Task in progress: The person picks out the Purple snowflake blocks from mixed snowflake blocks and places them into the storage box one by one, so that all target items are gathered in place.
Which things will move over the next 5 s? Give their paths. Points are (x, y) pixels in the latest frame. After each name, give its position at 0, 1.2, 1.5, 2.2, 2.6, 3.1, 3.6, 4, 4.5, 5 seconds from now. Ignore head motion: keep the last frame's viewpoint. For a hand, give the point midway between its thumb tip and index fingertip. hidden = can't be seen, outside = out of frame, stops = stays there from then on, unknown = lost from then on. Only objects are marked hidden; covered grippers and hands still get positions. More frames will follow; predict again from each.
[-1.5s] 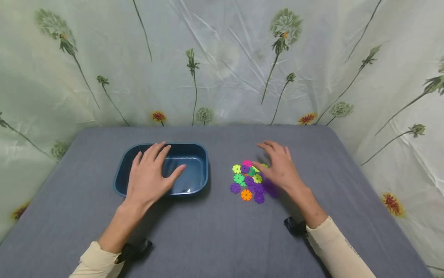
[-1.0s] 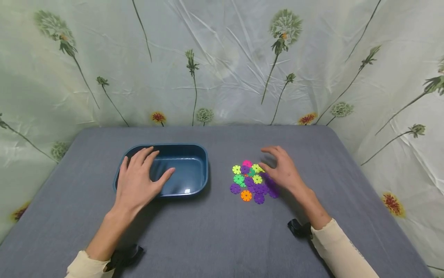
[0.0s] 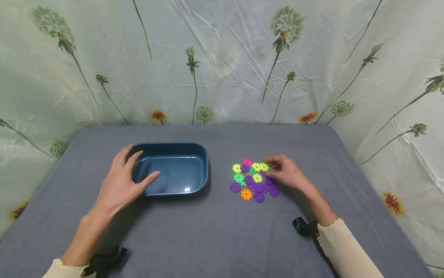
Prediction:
purple snowflake block: hidden hidden hidden hidden hidden (266, 169) (265, 166) (261, 162) (255, 158) (247, 159)
left hand: (146, 163) (136, 166) (135, 168) unknown
right hand: (264, 169) (265, 175) (266, 176) (262, 175) (263, 175) (263, 170) (262, 166) (260, 161) (255, 158) (247, 158)

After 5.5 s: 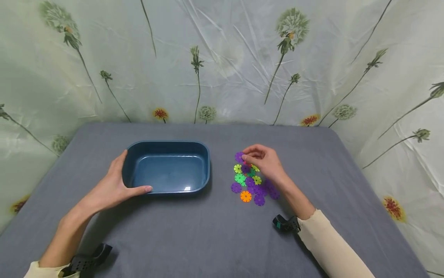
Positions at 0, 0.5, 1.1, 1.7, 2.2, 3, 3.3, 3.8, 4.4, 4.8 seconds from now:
purple snowflake block: (239, 157) (231, 155) (218, 157) (209, 159) (205, 161) (197, 164) stops
right hand: (241, 156) (232, 155) (220, 156) (210, 156) (205, 158) (196, 161) (194, 161) stops

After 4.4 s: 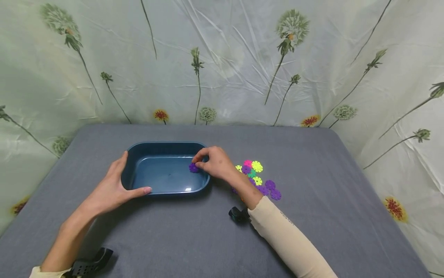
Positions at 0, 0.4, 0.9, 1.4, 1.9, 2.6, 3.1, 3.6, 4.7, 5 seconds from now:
purple snowflake block: (246, 169) (246, 169) (246, 169) (246, 169) (246, 169) (246, 169) (246, 169) (246, 170) (234, 163) (229, 164)
right hand: (192, 164) (191, 163) (194, 163) (204, 163) (220, 163) (239, 163) (243, 168) (241, 169) (233, 163) (229, 163)

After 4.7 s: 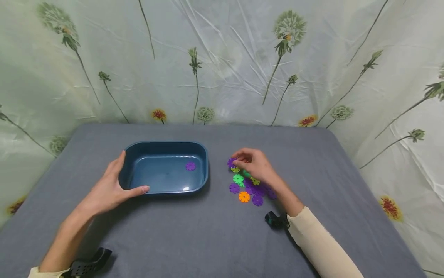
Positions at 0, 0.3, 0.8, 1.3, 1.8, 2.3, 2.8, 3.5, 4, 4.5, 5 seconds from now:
purple snowflake block: (232, 163) (226, 164) (220, 161) (211, 155) (202, 158) (195, 165) (192, 168) (192, 173) (193, 175) (194, 180) (194, 180)
right hand: (231, 162) (227, 163) (221, 161) (213, 154) (203, 158) (196, 164) (192, 167) (190, 170) stops

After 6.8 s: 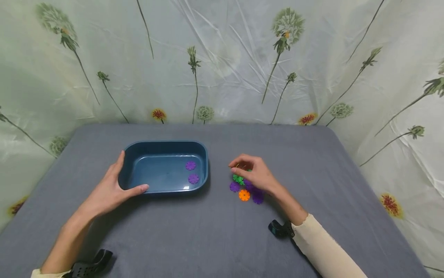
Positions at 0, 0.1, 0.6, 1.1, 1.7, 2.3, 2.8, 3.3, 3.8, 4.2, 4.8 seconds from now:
purple snowflake block: (234, 187) (234, 187) (234, 187) (234, 187) (235, 187) (230, 181) (224, 173) (216, 164) (212, 161) (203, 162) (194, 163)
right hand: (229, 170) (230, 170) (233, 176) (230, 187) (232, 190) (227, 181) (221, 172) (215, 163) (210, 159) (202, 160) (193, 162)

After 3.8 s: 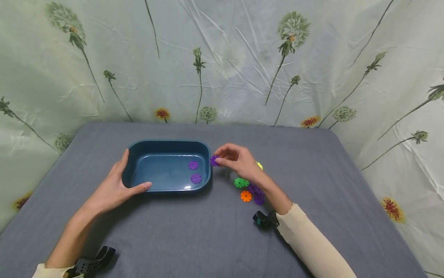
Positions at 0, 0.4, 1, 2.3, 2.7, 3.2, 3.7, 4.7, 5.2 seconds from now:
purple snowflake block: (215, 161) (207, 161) (198, 163) (182, 172) (178, 176) (179, 179) (181, 182) stops
right hand: (213, 159) (206, 160) (196, 162) (179, 171) (176, 174) (177, 177) (180, 176) (181, 173) (191, 169)

